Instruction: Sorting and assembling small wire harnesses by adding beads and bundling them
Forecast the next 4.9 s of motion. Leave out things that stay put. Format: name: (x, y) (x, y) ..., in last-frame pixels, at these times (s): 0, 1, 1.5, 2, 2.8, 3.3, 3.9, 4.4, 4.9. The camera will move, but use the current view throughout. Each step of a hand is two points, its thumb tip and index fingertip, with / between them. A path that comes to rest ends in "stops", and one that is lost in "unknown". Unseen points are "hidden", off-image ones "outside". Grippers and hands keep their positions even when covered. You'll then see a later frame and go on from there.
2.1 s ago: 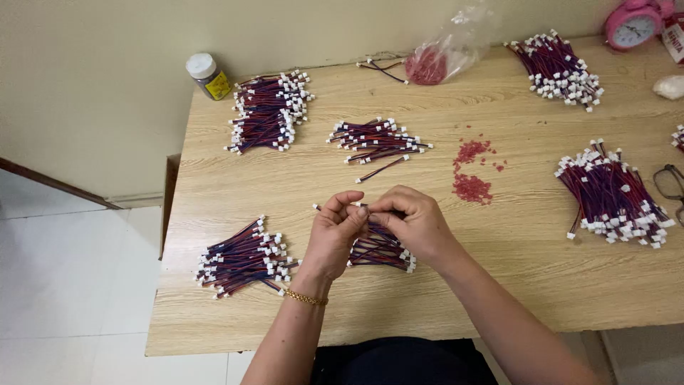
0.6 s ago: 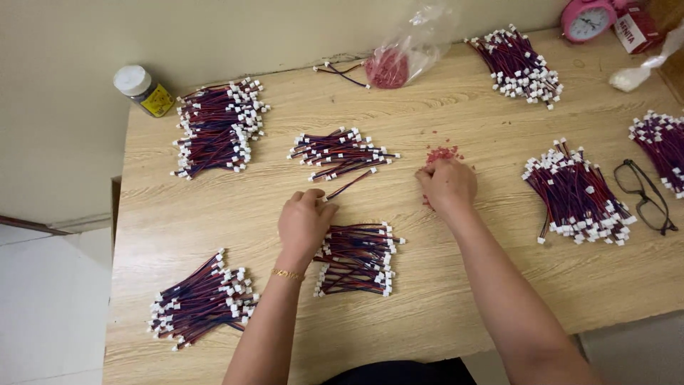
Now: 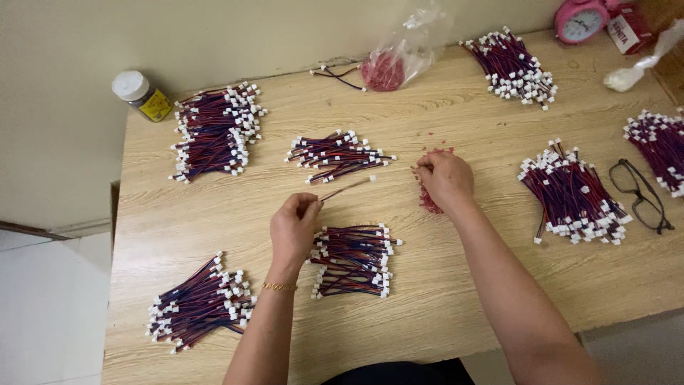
red and blue wire with white connectors: (346, 188) (348, 206) (349, 209) (335, 223) (343, 239) (343, 247) (345, 242) hidden hidden
left hand: (319, 205)/(315, 200) (322, 217)/(318, 214) (318, 214)/(316, 210) (317, 222)/(315, 216) (332, 240)/(323, 221) (333, 247)/(322, 223) (337, 252)/(334, 228) (320, 221)/(318, 214) (314, 185)/(307, 177)
right hand: (420, 170)/(420, 164) (412, 166)/(414, 166) (402, 157)/(408, 157) (345, 224)/(341, 220) (336, 246)/(337, 242) (333, 254)/(331, 252) (339, 254)/(333, 243) (413, 177)/(423, 172) (414, 171)/(420, 170)

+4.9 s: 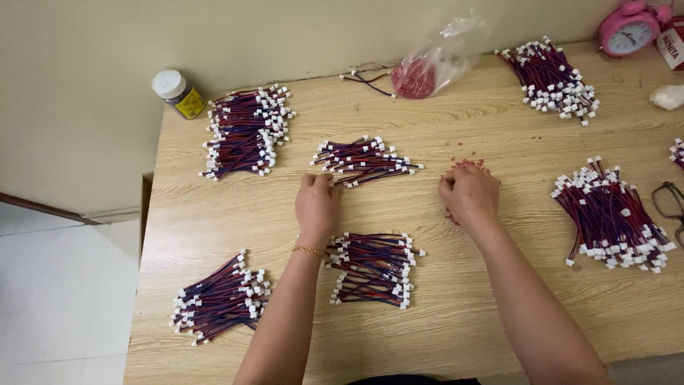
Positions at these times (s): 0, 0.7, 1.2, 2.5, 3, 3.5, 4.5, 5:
red and blue wire with white connectors: (358, 176) (351, 184) (356, 231) (364, 244) (378, 244) hidden hidden hidden
red and blue wire with white connectors: hidden hidden hidden (352, 182) (352, 182) (350, 175) (366, 200) (362, 227)
left hand: (339, 188)/(332, 180) (324, 197)/(318, 189) (343, 225)/(333, 215) (351, 239)/(345, 224) (355, 234)/(344, 215) (331, 185)/(326, 180) (338, 215)/(340, 205) (346, 223)/(348, 215)
right hand: (442, 181)/(448, 180) (386, 218)/(384, 204) (352, 232)/(350, 227) (365, 250)/(358, 239) (363, 248)/(355, 240) (449, 184)/(446, 178) (404, 207)/(404, 200) (358, 244)/(358, 223)

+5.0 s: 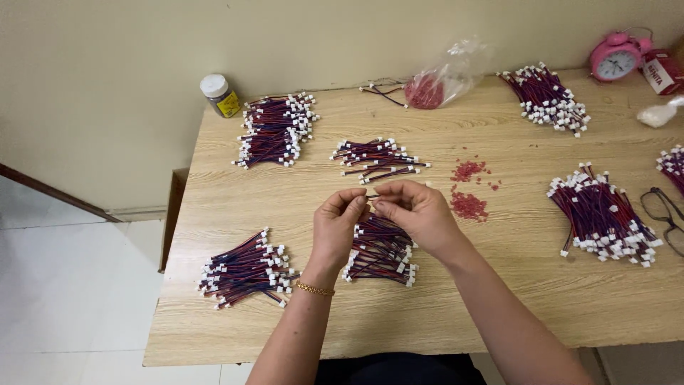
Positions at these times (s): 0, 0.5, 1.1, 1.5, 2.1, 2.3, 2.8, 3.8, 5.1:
red and blue wire with white connectors: (376, 196) (378, 201) (377, 204) (377, 205) (381, 211) (380, 215) (386, 209) hidden hidden
left hand: (362, 197)/(364, 191) (366, 200)/(366, 191) (369, 204)/(366, 191) (365, 205)/(362, 191) (372, 213)/(370, 199) (370, 215)/(368, 201) (374, 211)/(371, 194) (369, 184)/(366, 178) (359, 195)/(358, 190)
right hand: (373, 207)/(374, 191) (377, 201)/(379, 196) (371, 204)/(373, 201) (372, 203)/(371, 198) (374, 210)/(374, 206) (372, 215)/(373, 212) (384, 215)/(379, 205) (420, 204)/(414, 196) (430, 184)/(433, 185)

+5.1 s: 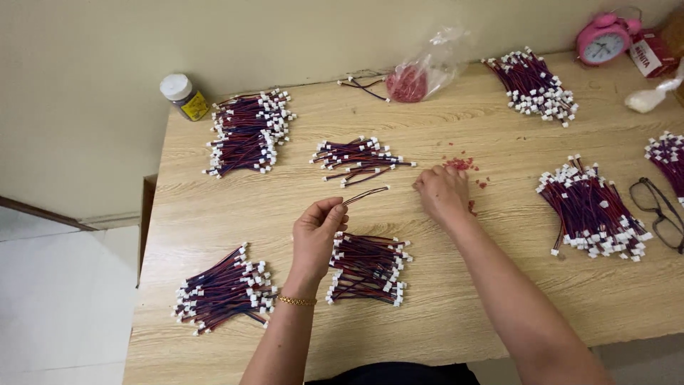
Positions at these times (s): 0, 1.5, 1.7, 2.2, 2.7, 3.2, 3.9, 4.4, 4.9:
red and blue wire with white connectors: (364, 194) (370, 226) (367, 225) (364, 231) (372, 230) hidden hidden hidden hidden
red and blue wire with white connectors: (369, 178) (369, 178) (369, 178) (369, 178) (369, 178) (370, 178) (373, 203) (383, 200) (372, 237)
left hand: (341, 207)/(341, 201) (356, 227)/(348, 204) (355, 224)/(350, 203) (353, 234)/(351, 213) (350, 197)/(343, 190) (348, 191)/(344, 186) (333, 207)/(343, 208) (356, 228)/(359, 218) (353, 232)/(348, 213)
right hand: (416, 185)/(420, 186) (357, 230)/(359, 223) (356, 227)/(356, 224) (357, 236)/(352, 228) (423, 193)/(431, 188) (417, 192)/(421, 195) (373, 222)/(371, 218) (368, 234)/(365, 223) (364, 239)/(366, 234)

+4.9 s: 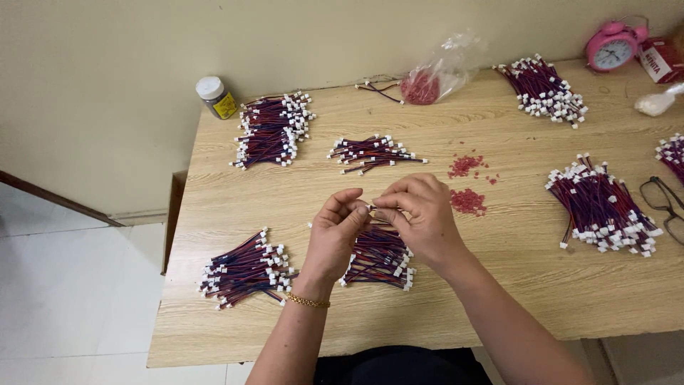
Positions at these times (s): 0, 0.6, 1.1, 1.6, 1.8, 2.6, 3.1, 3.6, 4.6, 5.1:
red and blue wire with white connectors: hidden hidden (365, 163) (365, 163) (365, 163) (358, 166) (381, 185) (371, 200) (383, 209) (376, 213)
left hand: (365, 208)/(360, 192) (363, 212)/(358, 196) (360, 209)/(354, 192) (367, 215)/(363, 197) (348, 197)/(348, 187) (341, 177)/(338, 178) (349, 196)/(349, 188) (356, 201)/(358, 194) (369, 207)/(363, 190) (361, 213)/(359, 205)
right hand: (374, 208)/(376, 204) (368, 211)/(367, 206) (368, 215)/(364, 207) (373, 217)/(366, 208) (370, 219)/(364, 215) (443, 187)/(447, 184) (443, 170)/(445, 161) (372, 203)/(366, 198) (382, 213)/(374, 204) (379, 220)/(372, 215)

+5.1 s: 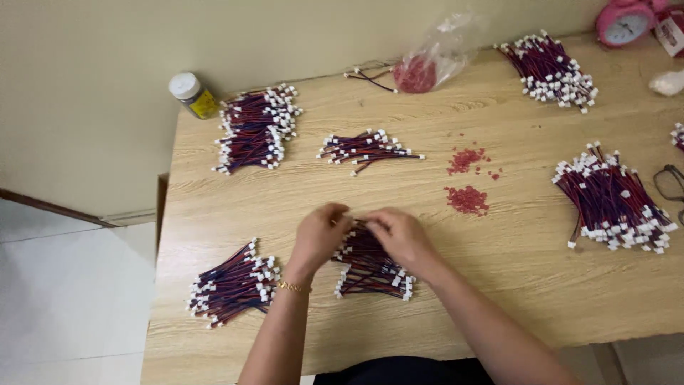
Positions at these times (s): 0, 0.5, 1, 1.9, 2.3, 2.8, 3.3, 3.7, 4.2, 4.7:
red and blue wire with white connectors: (394, 156) (394, 156) (388, 162) (344, 171) (372, 205) (377, 231) (379, 236) (372, 247) (362, 242) hidden
left hand: (353, 221)/(351, 211) (362, 166)/(353, 163) (356, 172)/(350, 170) (319, 185)/(317, 175) (349, 209)/(352, 203) (360, 227)/(351, 211) (363, 234)/(353, 215) (357, 248)/(347, 224) (349, 247)/(345, 223) (328, 183)/(327, 175)
right hand: (372, 231)/(364, 225) (442, 188)/(451, 181) (449, 177)/(454, 177) (440, 194)/(438, 184) (394, 215)/(392, 203) (375, 229)/(370, 225) (368, 243)/(367, 234) (366, 251)/(362, 245) (358, 248)/(352, 242) (336, 207)/(340, 202)

